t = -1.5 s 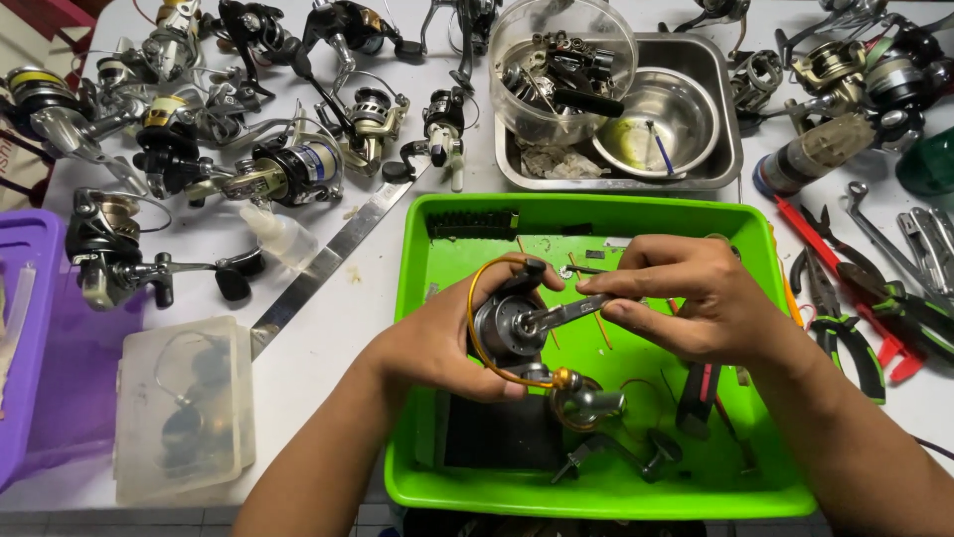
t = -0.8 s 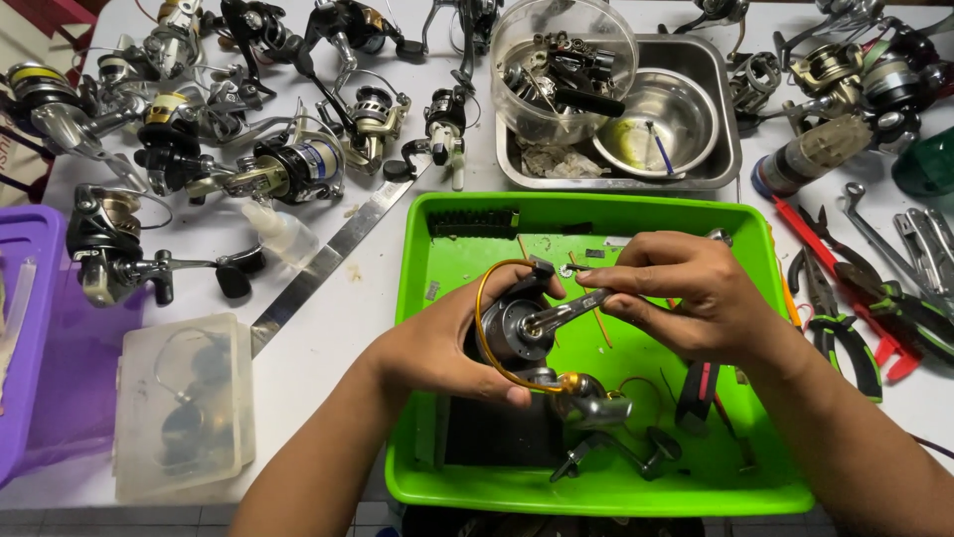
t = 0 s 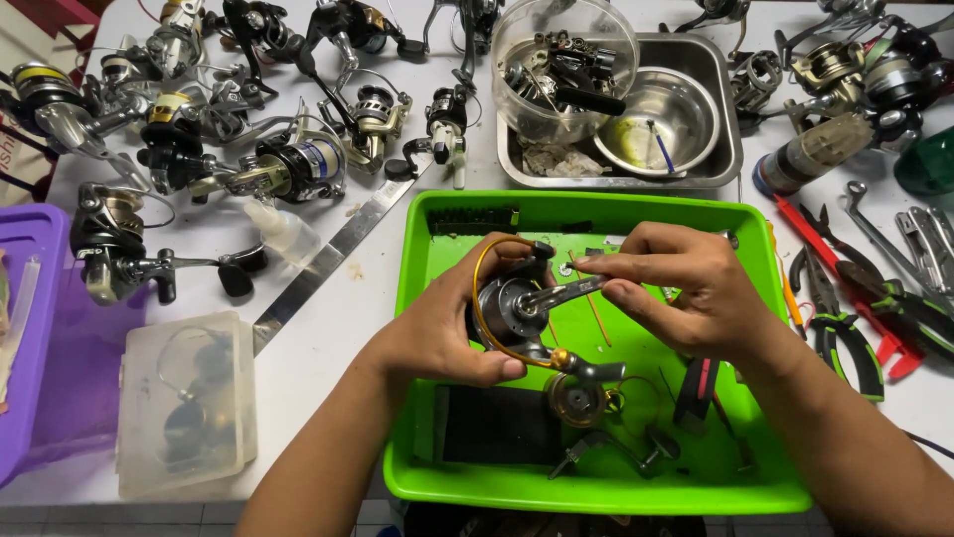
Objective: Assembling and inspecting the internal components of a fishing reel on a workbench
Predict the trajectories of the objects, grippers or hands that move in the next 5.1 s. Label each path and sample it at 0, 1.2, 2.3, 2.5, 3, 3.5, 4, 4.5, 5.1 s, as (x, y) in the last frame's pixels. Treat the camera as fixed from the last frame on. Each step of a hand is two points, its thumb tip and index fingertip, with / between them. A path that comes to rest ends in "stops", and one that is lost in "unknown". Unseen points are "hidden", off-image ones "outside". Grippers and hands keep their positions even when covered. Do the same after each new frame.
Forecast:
dark fishing reel body: (495, 321) (486, 292) (532, 270) (533, 276) stops
reel rotor with gold bail wire: (513, 307) (485, 267) (560, 269) stops
small steel wrench: (568, 291) (879, 206) (831, 279) (821, 295) stops
small rotor nut: (526, 306) (492, 261) hidden hidden hidden hidden hidden hidden hidden
left hand: (523, 367)/(540, 260) (525, 321)/(477, 208) (588, 313)/(579, 218) (586, 318)/(586, 222) (584, 308)/(583, 221) (581, 306)/(583, 225) (585, 304)/(582, 222) (578, 303)/(590, 221) (576, 302)/(587, 223)
right hand: (608, 285)/(583, 264) (909, 235)/(905, 213) (625, 274)/(625, 237) (584, 277)/(605, 268) (580, 274)/(599, 262) (576, 268)/(605, 265) (582, 273)/(594, 260) (580, 267)/(600, 273) (580, 266)/(604, 275)

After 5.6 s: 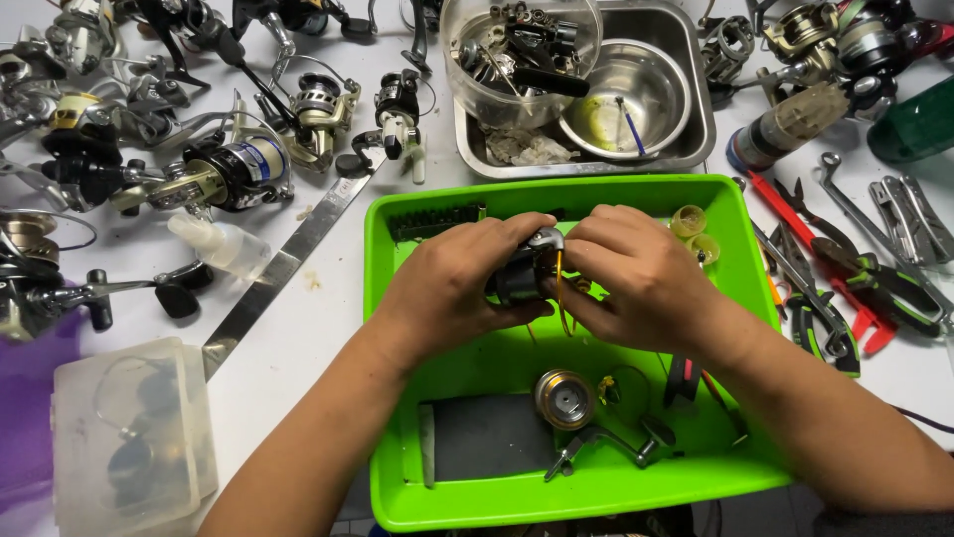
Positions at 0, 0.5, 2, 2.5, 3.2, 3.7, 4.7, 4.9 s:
dark fishing reel body: (496, 283) (488, 280) (478, 266) (467, 242) (455, 206) (472, 222) (503, 240) (502, 238)
reel rotor with gold bail wire: (523, 274) (518, 270) (516, 262) (663, 190) (594, 315) stops
small rotor nut: hidden (582, 276) hidden (549, 325) stops
left hand: (544, 299)/(550, 219) (551, 299)/(549, 205) (537, 325)/(504, 178) (518, 273)/(465, 150) (487, 222)/(424, 135) (508, 242)/(473, 148) (530, 274)/(526, 203) (527, 271)/(525, 201)
right hand: (556, 272)/(572, 272) (582, 251)/(585, 242) (556, 332)/(553, 186) (700, 250)/(766, 61) (627, 384)/(566, 261) (603, 203)/(601, 108) (589, 170)/(570, 179) (589, 173)/(573, 185)

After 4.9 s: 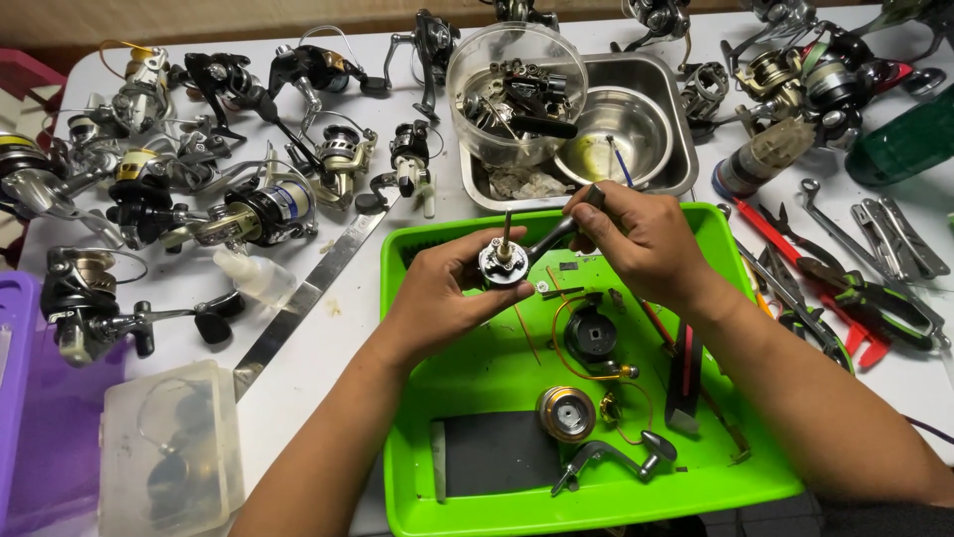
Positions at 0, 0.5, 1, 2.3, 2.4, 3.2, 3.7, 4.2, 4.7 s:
dark fishing reel body: (504, 264) (507, 269) (509, 274) (507, 255) (507, 254) (506, 252) (508, 244) stops
left hand: (527, 293)/(523, 230) (532, 297)/(523, 230) (530, 297)/(529, 237) (495, 266)/(504, 210) (496, 264)/(503, 209) (514, 276)/(513, 236) (501, 259)/(507, 232) stops

